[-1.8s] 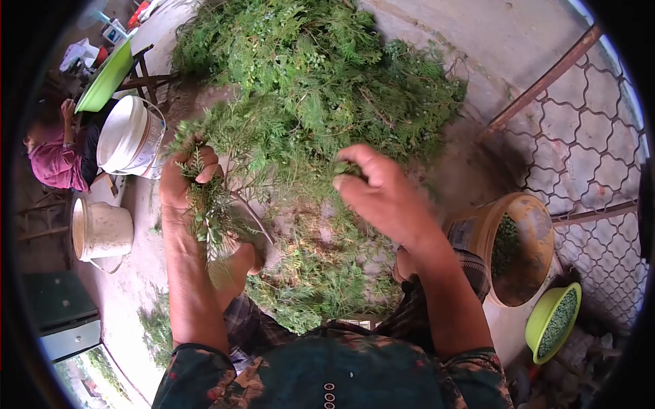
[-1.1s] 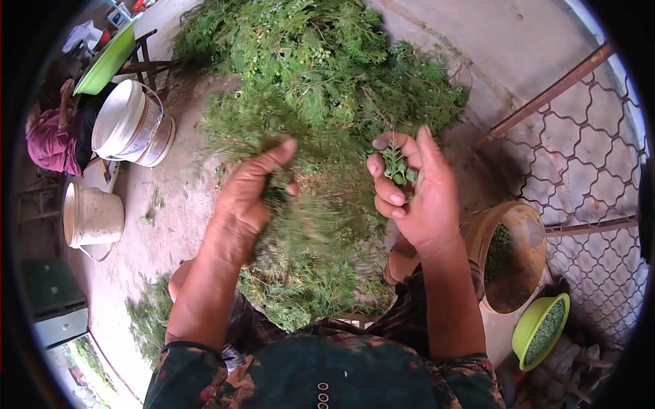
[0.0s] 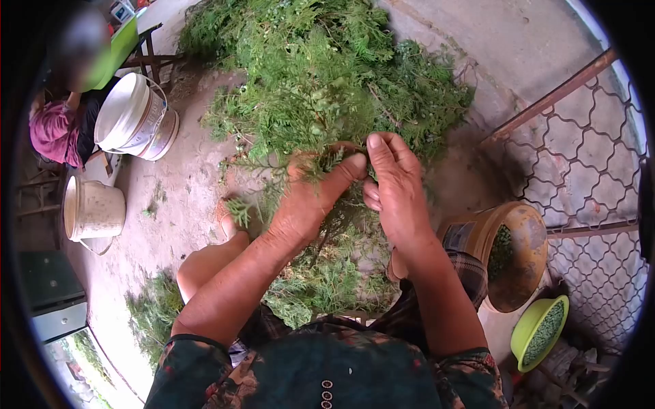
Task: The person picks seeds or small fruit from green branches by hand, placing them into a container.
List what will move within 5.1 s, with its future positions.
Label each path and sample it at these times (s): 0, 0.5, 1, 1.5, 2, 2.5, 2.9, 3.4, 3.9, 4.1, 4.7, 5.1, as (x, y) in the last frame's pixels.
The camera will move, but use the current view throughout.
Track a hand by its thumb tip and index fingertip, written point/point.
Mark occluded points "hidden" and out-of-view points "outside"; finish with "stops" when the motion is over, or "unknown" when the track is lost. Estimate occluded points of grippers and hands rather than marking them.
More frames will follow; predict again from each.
leafy cypress branch: (317, 143) (340, 139) (327, 156) (321, 167) (288, 164) (277, 154) (311, 138) (309, 140) (311, 135) (303, 137) stops
handful of green cypress cones: hidden hidden (392, 163) (402, 173) (377, 193) (398, 181) (415, 171) (435, 160) (426, 160) (422, 161) (385, 175) (410, 172)
left hand: (361, 161)/(360, 157) (365, 180)/(361, 159) (336, 144)/(340, 147) (287, 124)/(294, 134) (250, 109)/(254, 125) (278, 119)/(283, 116) (343, 184)/(336, 160) (323, 164)/(326, 165) (333, 164)/(333, 164) (319, 152)/(322, 151) (328, 160)/(320, 156) (319, 156)/(322, 160)
right hand: (380, 138)/(368, 152) (390, 139)/(374, 157) (407, 133)/(388, 148) (420, 131)/(399, 153) (351, 193)/(353, 186) (343, 184)/(348, 172) (361, 155)/(355, 168) (454, 125)/(440, 140) (349, 164)/(353, 144) (430, 130)/(415, 128) (349, 167)/(360, 161) (421, 143)/(403, 145)

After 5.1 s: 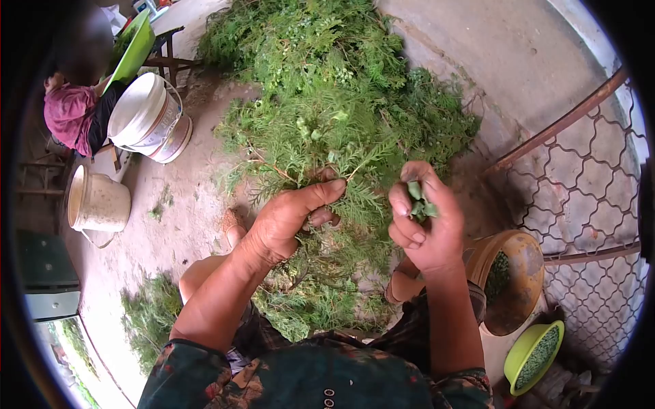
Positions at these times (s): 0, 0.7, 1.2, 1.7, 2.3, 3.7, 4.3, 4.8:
leafy cypress branch: (322, 164) (345, 169) (338, 193) (321, 194) (238, 169) (343, 167) (360, 182) (347, 173)
handful of green cypress cones: (420, 201) (523, 201) hidden hidden hidden hidden hidden hidden
left hand: (339, 181)/(339, 184) (325, 167)/(330, 173) (300, 160)/(295, 176) (292, 148)/(298, 155) (213, 142)/(231, 135) (381, 184)/(372, 208) (391, 210)/(378, 219) (370, 201)/(357, 199)
right hand: (431, 177)/(415, 177) (543, 185)/(531, 176) (509, 260)/(505, 256) (388, 228)/(378, 195) (400, 251)/(401, 241) (469, 159)/(470, 147) (388, 191)/(397, 177) (456, 164)/(443, 178)

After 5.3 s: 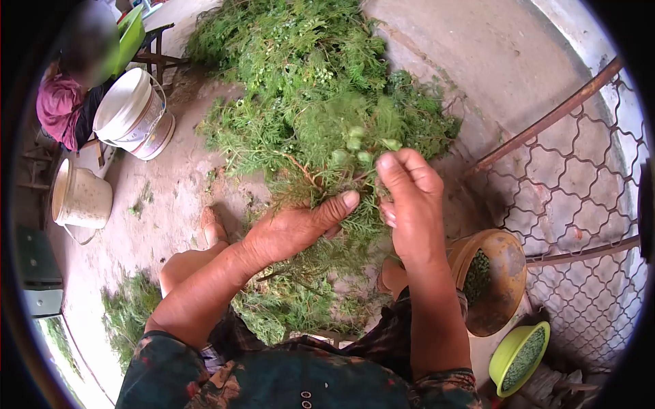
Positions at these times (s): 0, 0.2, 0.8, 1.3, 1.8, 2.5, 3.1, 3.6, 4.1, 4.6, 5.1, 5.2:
leafy cypress branch: (333, 174) (318, 167) (318, 158) (314, 165) (316, 178) (317, 177) (318, 174) (308, 170) (314, 166) (294, 173) (314, 179) (321, 175)
handful of green cypress cones: (463, 176) (479, 175) hidden hidden (438, 199) (466, 188) (429, 197) (391, 205) (393, 186) (394, 168) (441, 168) (452, 168)
left hand: (358, 200)/(340, 210) (330, 167)/(323, 197) (329, 169)/(322, 184) (323, 202)/(304, 183) (285, 227)/(310, 185) (312, 193)/(296, 208) (306, 211)/(304, 202) (299, 163)/(304, 170) (328, 214)/(336, 190) (312, 189)/(301, 213) (330, 203)/(316, 230) (330, 193)/(320, 204)
right hand: (386, 158)/(382, 168) (493, 147)/(481, 155) (353, 192)/(359, 171) (347, 188)/(348, 168) (439, 154)/(429, 158) (473, 157)/(463, 161) (347, 205)/(355, 187) (384, 172)/(372, 168) (343, 176)/(344, 158) (406, 136)/(396, 147) (356, 163)/(365, 144) (373, 160)/(379, 149)

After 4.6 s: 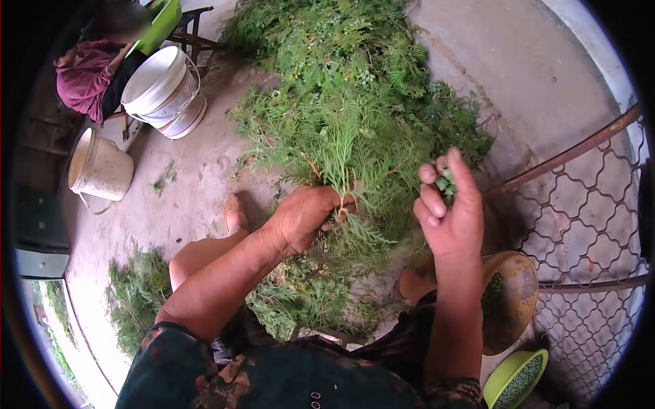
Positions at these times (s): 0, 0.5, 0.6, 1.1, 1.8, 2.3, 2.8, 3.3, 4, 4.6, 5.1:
leafy cypress branch: (343, 174) (365, 184) (372, 181) (365, 186) (365, 195) (371, 191) (372, 198) (381, 206) (370, 198) stops
handful of green cypress cones: (445, 184) (486, 190) (495, 191) (522, 196) (419, 207) (476, 210) hidden hidden (509, 209) (426, 214) (479, 207)
left hand: (360, 193)/(344, 215) (379, 210)/(354, 233) (381, 200)/(364, 208) (364, 194)/(353, 208) (373, 213)/(370, 206) (368, 213)/(352, 222) (370, 217)/(354, 224) (381, 225)/(371, 212) (366, 212)/(355, 219) (373, 224)/(371, 214) (374, 212)/(354, 232)
right hand: (460, 154)/(449, 164) (410, 174)/(421, 156) (425, 173)/(432, 163) (530, 174)/(520, 173) (405, 192)/(415, 184) (495, 179)/(479, 181) (442, 198)/(432, 181) (467, 186)/(456, 182) (529, 189)/(520, 191) (397, 203)/(408, 186) (494, 179)/(485, 177)

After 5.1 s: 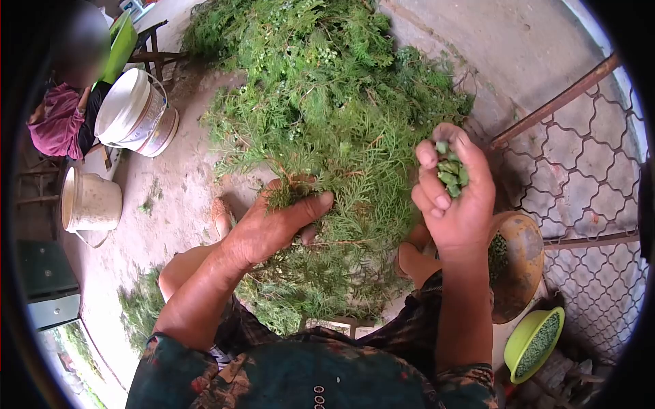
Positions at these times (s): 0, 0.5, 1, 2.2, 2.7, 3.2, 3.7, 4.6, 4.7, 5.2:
leafy cypress branch: (327, 184) (330, 174) (316, 175) (295, 189) (284, 162) (288, 159) (306, 150) (271, 162) (280, 163) (311, 207)
handful of green cypress cones: (450, 172) (444, 171) (437, 171) (391, 151) (337, 171) (436, 144) (400, 180) (430, 176) (431, 174) hidden
left hand: (332, 196)/(316, 221) (342, 192)/(337, 207) (321, 186)/(309, 163) (296, 158)/(296, 172) (315, 172)/(310, 160) (269, 140)/(276, 139) (286, 179)/(297, 144) (312, 215)/(333, 198) (316, 222)/(340, 206) (357, 274)/(382, 275)
right hand: (464, 136)/(453, 135) (383, 156)/(378, 155) (458, 130)/(434, 138) (400, 116)/(376, 117) (311, 160)/(316, 140) (455, 113)/(427, 104) (403, 131)/(384, 122) (439, 127)/(422, 126) (437, 131)/(424, 121) (377, 144)/(382, 111)

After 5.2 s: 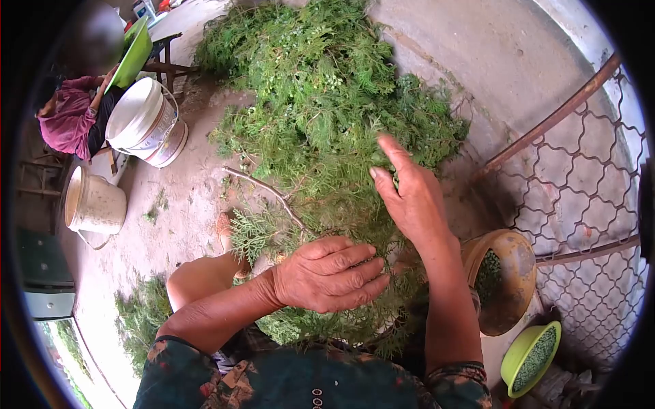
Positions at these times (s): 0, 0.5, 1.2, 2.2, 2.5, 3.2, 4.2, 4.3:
leafy cypress branch: (322, 220) (344, 208) (338, 229) (316, 177) (311, 171) (286, 184) (303, 183) (304, 199)
handful of green cypress cones: hidden hidden hidden (384, 209) (362, 222) (351, 214) (347, 218) (367, 209)
left hand: (360, 278)/(382, 279) (346, 254)/(365, 245) (324, 228)/(336, 202) (336, 188)/(337, 174) (333, 187)/(329, 183) (299, 172)/(299, 173) (328, 198)/(326, 196) (313, 179)/(316, 181)
right hand: (379, 168)/(384, 141) (412, 153)/(414, 139) (355, 207)/(353, 196) (382, 176)/(363, 188) (353, 187)/(342, 205) (344, 188)/(343, 194) (343, 180)/(340, 185) (367, 172)/(356, 182)

